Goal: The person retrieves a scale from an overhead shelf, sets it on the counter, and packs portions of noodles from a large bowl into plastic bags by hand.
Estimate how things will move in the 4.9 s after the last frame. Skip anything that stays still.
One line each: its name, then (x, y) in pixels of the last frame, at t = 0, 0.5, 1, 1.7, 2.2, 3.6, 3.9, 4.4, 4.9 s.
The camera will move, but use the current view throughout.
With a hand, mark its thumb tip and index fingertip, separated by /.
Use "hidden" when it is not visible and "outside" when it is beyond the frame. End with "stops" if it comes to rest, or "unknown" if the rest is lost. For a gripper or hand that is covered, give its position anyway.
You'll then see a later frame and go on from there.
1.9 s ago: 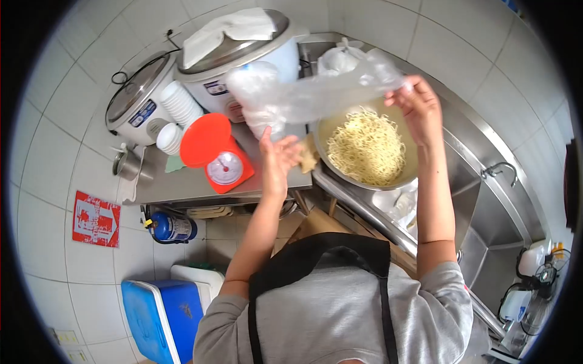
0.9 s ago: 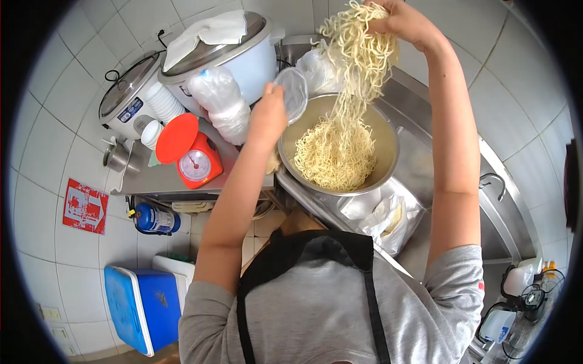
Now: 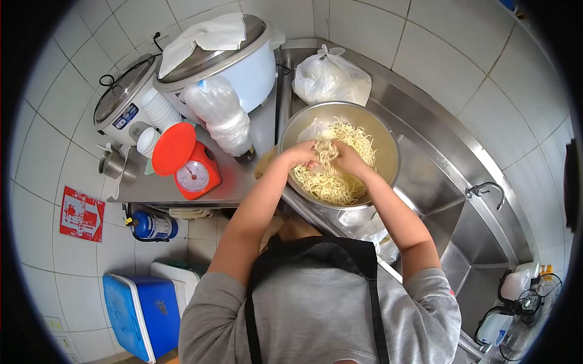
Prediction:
clear plastic bag: (318, 136) (306, 121) (322, 134) (307, 143) (323, 158) (310, 151) (303, 158) (312, 153) (311, 147)
handful of yellow noodles: hidden hidden hidden (372, 76) (325, 119) hidden hidden hidden hidden
left hand: (317, 161)/(323, 149) (328, 143)/(338, 116) (333, 112)/(331, 84) (302, 140)/(296, 112) (321, 128)/(314, 106) (314, 145)/(301, 120) (306, 142)/(294, 119) (305, 144)/(301, 124) (307, 149)/(300, 125)
right hand: (328, 160)/(326, 141) (320, 137)/(316, 134) (353, 149)/(346, 111) (381, 62)/(376, 56) (331, 124)/(332, 108) (339, 31)/(328, 22) (305, 139)/(301, 139) (336, 149)/(335, 144) (325, 49)/(320, 45)

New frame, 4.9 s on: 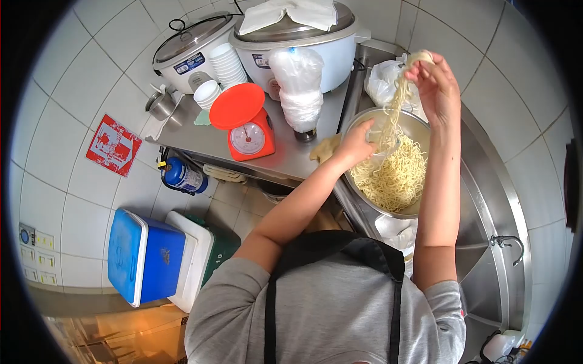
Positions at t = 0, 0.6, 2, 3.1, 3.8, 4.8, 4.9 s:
clear plastic bag: (378, 146) (368, 149) (228, 90) (227, 87) (226, 82) (418, 173) (418, 180)
handful of yellow noodles: (405, 82) (372, 114) hidden hidden hidden hidden hidden
left hand: (374, 146)/(373, 122) (365, 136)/(361, 111) (213, 67)/(195, 61) (210, 62)/(207, 69) (204, 61)/(208, 46) (415, 158)/(426, 143) (424, 156)/(434, 133)
right hand: (425, 61)/(421, 55) (383, 94)/(377, 87) (431, 129)/(425, 126) (396, 133)/(394, 130) (410, 132)/(407, 127) (410, 169)/(433, 145) (410, 160)/(422, 146)

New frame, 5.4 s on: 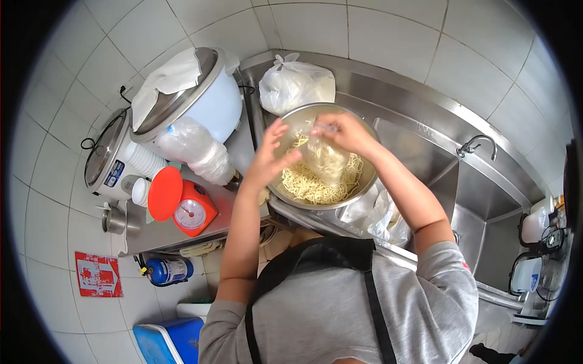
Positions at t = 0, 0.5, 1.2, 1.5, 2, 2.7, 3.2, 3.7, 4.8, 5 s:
clear plastic bag: (325, 155) (314, 178) (318, 154) (323, 153) (306, 146) (367, 150) (342, 180) (389, 216) (435, 258) (441, 256)
left hand: (297, 152)/(282, 121) (321, 148)/(307, 128) (305, 133)/(316, 128) (299, 121)/(309, 126) (300, 125)/(301, 127) (347, 120)/(342, 122) (344, 169)/(341, 165) (381, 204)/(386, 199) (448, 236)/(447, 226) (454, 235)/(451, 227)
right hand: (315, 131)/(316, 127) (274, 164)/(280, 155) (323, 145)/(329, 109) (315, 152)/(340, 117) (304, 187)/(283, 161) (330, 125)/(328, 118) (349, 159)/(351, 171) (388, 209)/(392, 198) (457, 243)/(461, 244) (463, 239)/(468, 241)

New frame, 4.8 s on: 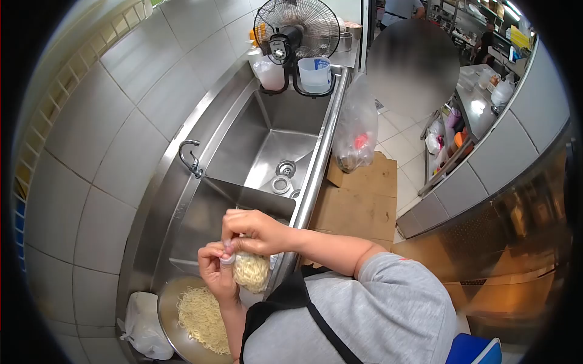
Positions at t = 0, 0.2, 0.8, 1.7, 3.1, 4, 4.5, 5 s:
clear plastic bag: (250, 268) (248, 261) (235, 262) hidden hidden hidden hidden hidden
left hand: (229, 254)/(220, 256) (226, 251)/(221, 253) (209, 262)/(196, 255) outside unknown
right hand: (230, 251)/(232, 244) (230, 238)/(229, 235) (228, 248)/(224, 246) (255, 266)/(254, 265) outside (145, 352)/(141, 353) (194, 325)/(180, 320) (126, 326)/(120, 331)

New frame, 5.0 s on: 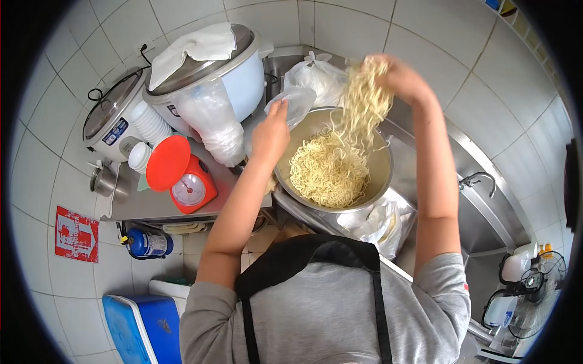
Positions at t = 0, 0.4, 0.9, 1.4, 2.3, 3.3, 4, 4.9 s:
clear plastic bag: (290, 107) (297, 110) (293, 114) (321, 125) (325, 145) (311, 147) (308, 150) (313, 142)
handful of yellow noodles: (365, 98) (338, 152) (341, 144) (349, 157) hidden hidden hidden hidden
left hand: (282, 124)/(284, 102) (284, 124)/(287, 102) (286, 131)/(289, 109) (330, 152)/(346, 128) (327, 140)/(324, 125) (306, 132)/(309, 133) (303, 135)/(301, 115) (303, 134)/(304, 116)
right hand: (372, 83)/(361, 69) (334, 147)/(329, 126) (345, 135)/(338, 119) (350, 142)/(343, 141) (339, 163)/(347, 150) (324, 132)/(324, 123) (326, 157)/(328, 140) (332, 127)/(325, 108)

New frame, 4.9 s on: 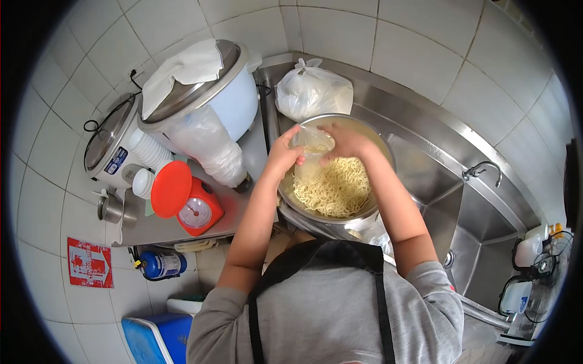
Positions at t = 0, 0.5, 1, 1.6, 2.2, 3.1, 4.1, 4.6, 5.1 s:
clear plastic bag: (312, 155) (313, 156) (312, 158) (313, 164) (310, 168) (300, 163) (160, 180) (165, 190) (174, 182)
left hand: (300, 149)/(300, 129) (295, 149)/(297, 132) (286, 146)/(295, 128) (306, 154)/(302, 128) (306, 158)/(307, 134) (278, 148)/(281, 125) (147, 177)/(147, 159) (170, 193)/(168, 178) (167, 190)/(152, 174)
right hand: (329, 138)/(319, 119) (324, 114)/(323, 106) (340, 166)/(340, 157) (342, 80)/(340, 71) (319, 148)/(310, 131) (336, 116)/(335, 108) (360, 118)/(359, 116) (347, 143)/(349, 135) (328, 155)/(324, 143)

